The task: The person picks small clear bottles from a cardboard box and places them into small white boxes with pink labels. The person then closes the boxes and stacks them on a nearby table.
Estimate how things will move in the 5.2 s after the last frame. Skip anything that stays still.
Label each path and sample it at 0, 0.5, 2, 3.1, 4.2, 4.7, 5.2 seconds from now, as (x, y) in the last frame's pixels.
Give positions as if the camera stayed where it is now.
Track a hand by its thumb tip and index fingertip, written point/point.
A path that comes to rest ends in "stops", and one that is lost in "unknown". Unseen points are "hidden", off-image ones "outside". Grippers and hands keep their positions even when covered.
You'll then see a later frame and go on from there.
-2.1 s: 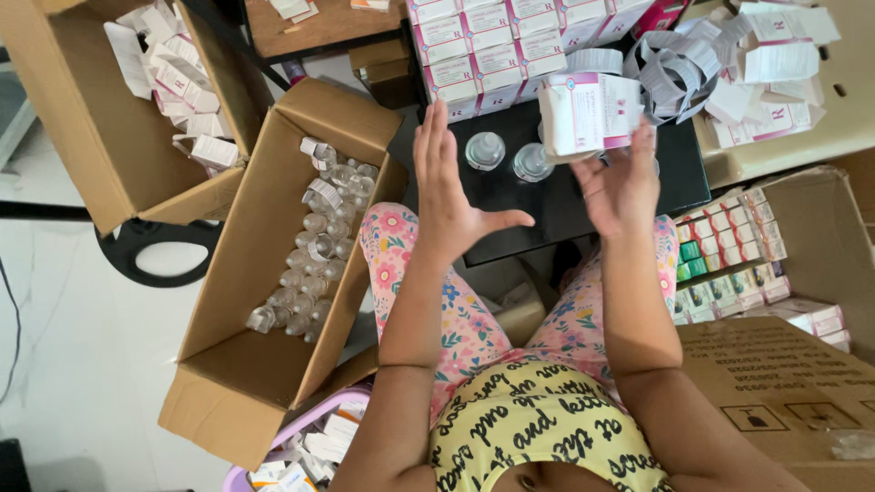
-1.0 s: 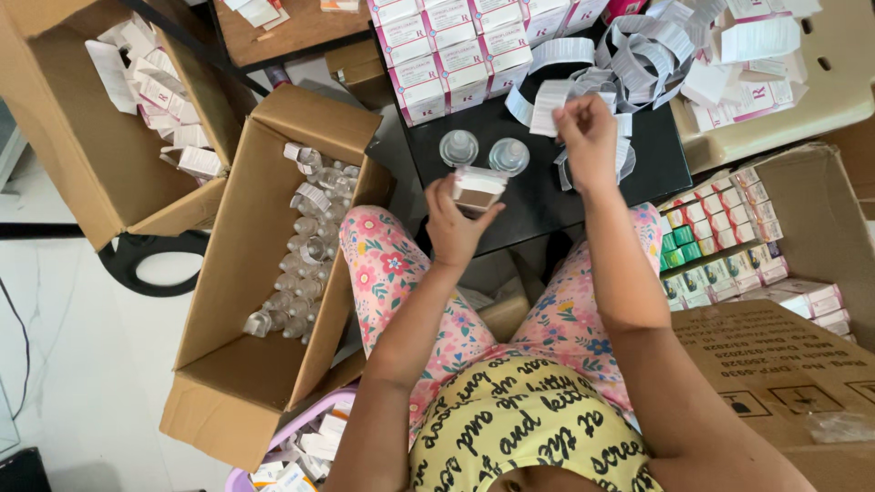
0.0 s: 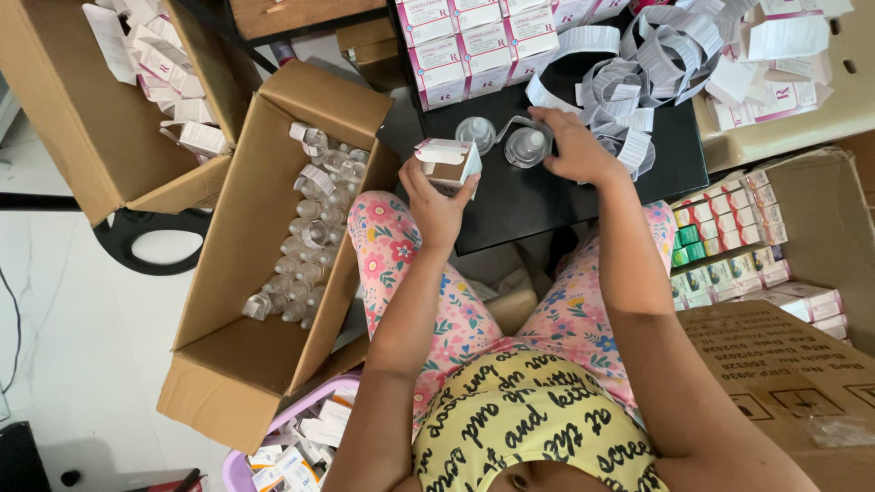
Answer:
small white and pink carton: (448, 164) (459, 166) (486, 170) (480, 169) (496, 181) (506, 157) (520, 186)
small clear bottle: (526, 145) (528, 154) (535, 152) (535, 150) (514, 150) (549, 140) (531, 166)
folded paper leaflet strip: (520, 123) (507, 148) (526, 156) (526, 155) (506, 157) (548, 150) (535, 177)
left hand: (476, 176)/(419, 152) (486, 180)/(432, 154) (512, 186)/(457, 164) (506, 186)/(475, 167) (517, 192)/(463, 150) (519, 204)/(497, 177) (511, 220)/(494, 158)
right hand: (545, 160)/(533, 110) (527, 181)/(513, 139) (527, 174)/(555, 139) (520, 173)/(562, 137) (520, 175)/(530, 138) (556, 166)/(560, 136) (548, 192)/(553, 145)

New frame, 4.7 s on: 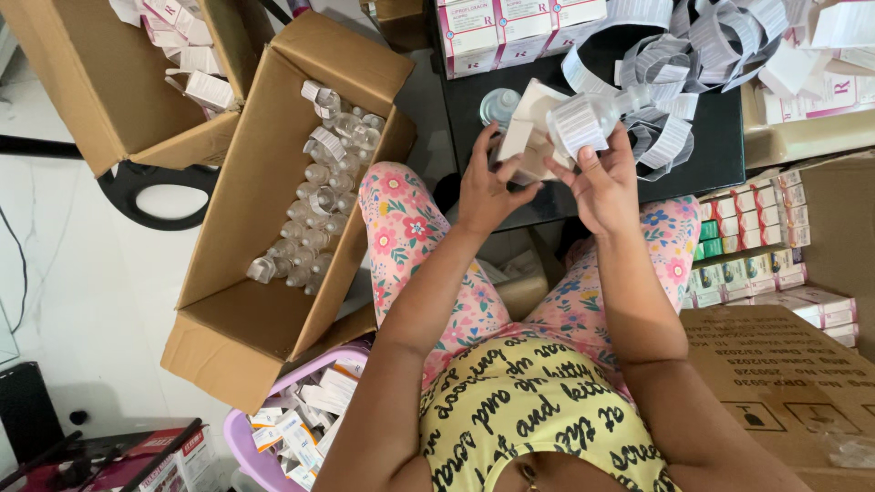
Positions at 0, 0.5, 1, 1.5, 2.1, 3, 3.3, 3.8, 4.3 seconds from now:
small white and pink carton: (530, 134) (541, 166) (544, 182) (537, 183) (540, 179) (544, 183) (547, 184) (542, 182) (540, 179)
small clear bottle: (591, 118) (566, 145) (542, 184) stops
folded paper leaflet strip: (578, 128) (561, 158) (536, 198) hidden hidden hidden hidden hidden hidden
left hand: (538, 185)/(519, 155) (528, 201)/(517, 133) (521, 210)/(531, 134) (520, 213)/(527, 137) (521, 212)/(524, 137) (522, 217)/(532, 147) (522, 218)/(533, 148) (525, 216)/(526, 144) (537, 212)/(517, 136)
right hand: (585, 147)/(593, 114) (572, 175)/(584, 124) (566, 195)/(540, 156) (555, 197)/(540, 163) (552, 199)/(548, 169) (541, 258)/(548, 208) (542, 253)/(549, 202) (512, 229)/(523, 187) (538, 207)/(544, 175)

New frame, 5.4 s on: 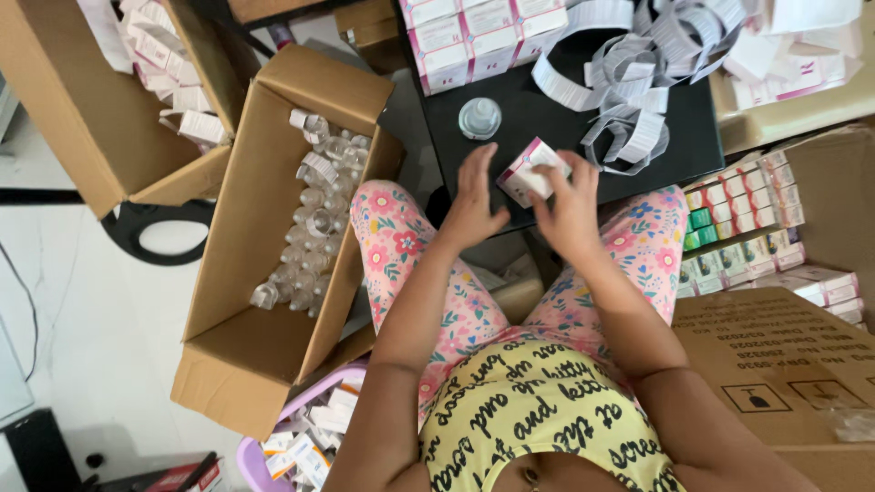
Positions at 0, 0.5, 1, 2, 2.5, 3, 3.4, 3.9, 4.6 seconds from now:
small white and pink carton: (532, 174) (532, 126) (532, 126) outside outside (592, 0) stops
small white and pink carton: hidden hidden hidden hidden hidden hidden hidden (786, 19) outside
pile of curled paper leaflets: (649, 68) (652, 45) (647, 45) (656, 66) stops
left hand: (504, 209)/(489, 144) (493, 178)/(458, 125) (495, 166)/(448, 118) (488, 160)/(435, 120) (488, 157)/(435, 117) (488, 156)/(437, 117) (495, 159)/(463, 122) (495, 168)/(469, 134) (518, 172)/(490, 134)
right hand: (533, 193)/(535, 168) (555, 112)/(571, 51) (574, 73)/(578, 26) (640, 46)/outside (612, 34)/outside (599, 34)/outside (678, 74)/(690, 44) (814, 43)/(826, 9) outside

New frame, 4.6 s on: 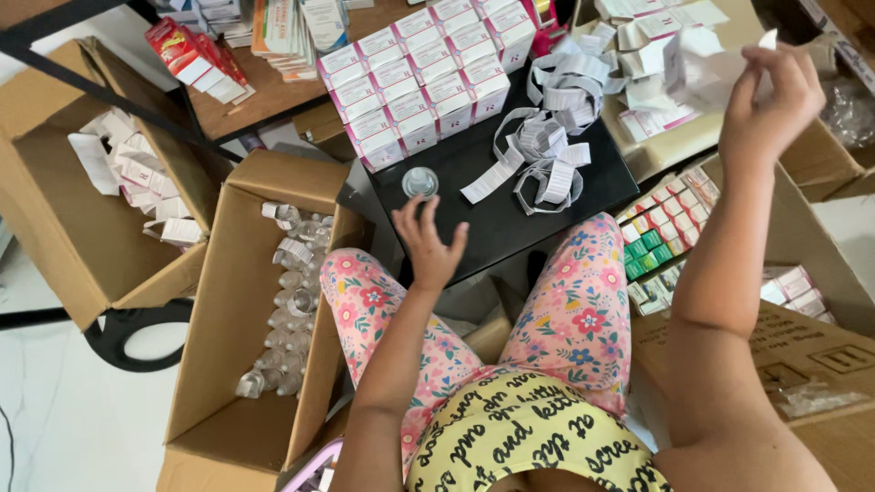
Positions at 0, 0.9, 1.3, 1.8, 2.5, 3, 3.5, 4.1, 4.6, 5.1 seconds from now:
small white and pink carton: (711, 71) (475, 215) (471, 218) (474, 204) (363, 217) (380, 197) (429, 191) stops
small clear bottle: (420, 183) (420, 183) (420, 183) (420, 183) (420, 183) (445, 164) (468, 156) stops
folded paper leaflet strip: (491, 178) (491, 178) (491, 178) (494, 176) (496, 175) (509, 167) (495, 189) (480, 129) (467, 142) (462, 146)
left hand: (466, 224)/(435, 196) (490, 240)/(460, 204) (487, 230)/(450, 202) (491, 243)/(420, 194) (408, 222)/(334, 226) (416, 215)/(346, 212) (462, 211)/(404, 192) (457, 210)/(405, 198) (443, 206)/(392, 194) (446, 209)/(403, 201)
right hand: (752, 79)/(741, 65) (485, 212)/(484, 185) (469, 222)/(467, 204) (486, 219)/(489, 181) (471, 213)/(471, 198) (443, 181)/(453, 150) (485, 212)/(487, 199) (502, 122)/(502, 113) (495, 147)/(491, 141) (476, 178)/(491, 138)

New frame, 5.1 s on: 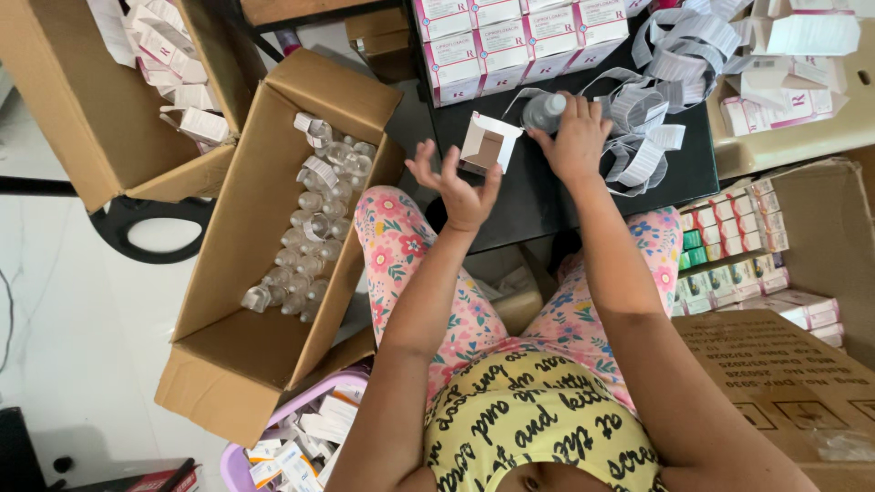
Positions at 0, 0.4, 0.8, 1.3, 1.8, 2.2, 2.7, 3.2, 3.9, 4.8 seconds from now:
small clear bottle: (544, 112) (565, 179) (592, 178) (567, 159) (563, 157) (572, 149) (492, 185) (493, 98) (486, 156) (487, 156)
folded paper leaflet strip: (526, 98) (528, 156) (569, 178) (547, 170) (545, 163) (550, 151) (474, 197) (475, 108) (483, 162) hidden
left hand: (499, 168)/(456, 150) (575, 229)/(563, 172) (563, 223)/(558, 165) (552, 210)/(521, 162) (552, 215)/(532, 168) (500, 173)/(483, 156) (501, 166)/(480, 142) (499, 165)/(463, 131) (511, 178)/(468, 122) (512, 179)/(469, 123)
right hand: (534, 139)/(563, 96) (570, 199)/(558, 160) (593, 203)/(584, 159) (556, 189)/(580, 142) (551, 180)/(579, 142) (560, 168)/(589, 137) (497, 210)/(498, 160) (494, 133)/(511, 71) (515, 157)/(482, 133) (505, 148)/(490, 139)

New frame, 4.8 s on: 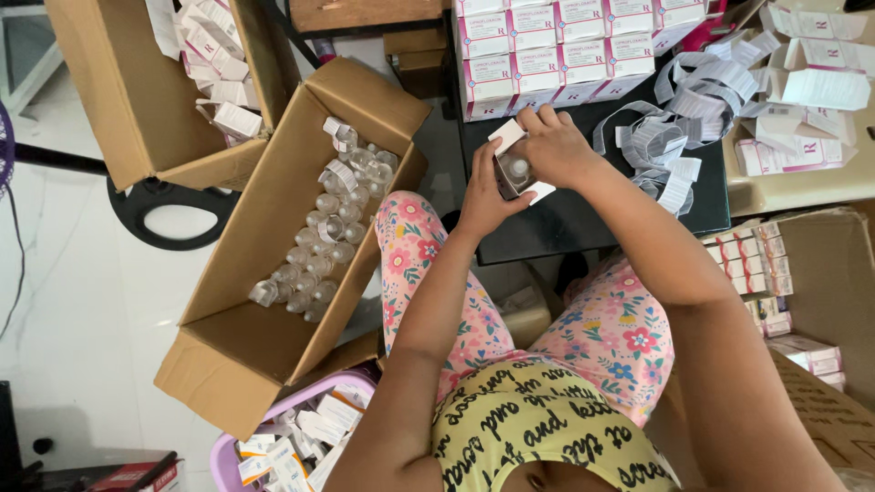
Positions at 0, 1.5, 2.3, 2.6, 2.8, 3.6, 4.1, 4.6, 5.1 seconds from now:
small white and pink carton: (518, 164) (523, 167) (517, 168) (521, 166) (533, 173) (808, 135) (686, 70) (689, 66) (766, 50)
pile of curled paper leaflets: (684, 118) (684, 118) (684, 118) (684, 118) (684, 118) (692, 136) (687, 157) (706, 145) (683, 148)
left hand: (535, 195)/(499, 138) (541, 214)/(500, 138) (528, 197)/(500, 146) (527, 197)/(501, 149) (540, 209)/(508, 153) (726, 148)/(701, 77) (702, 179)/(699, 106) (658, 158)/(640, 115) (695, 113)/(670, 92)
right hand: (531, 165)/(517, 156) (543, 224)/(523, 193) (515, 191)/(519, 178) (516, 197)/(523, 176) (549, 193)/(562, 160) (817, 160)/outside (724, 89)/(728, 49) (733, 76)/(739, 46) (795, 80)/(845, 51)

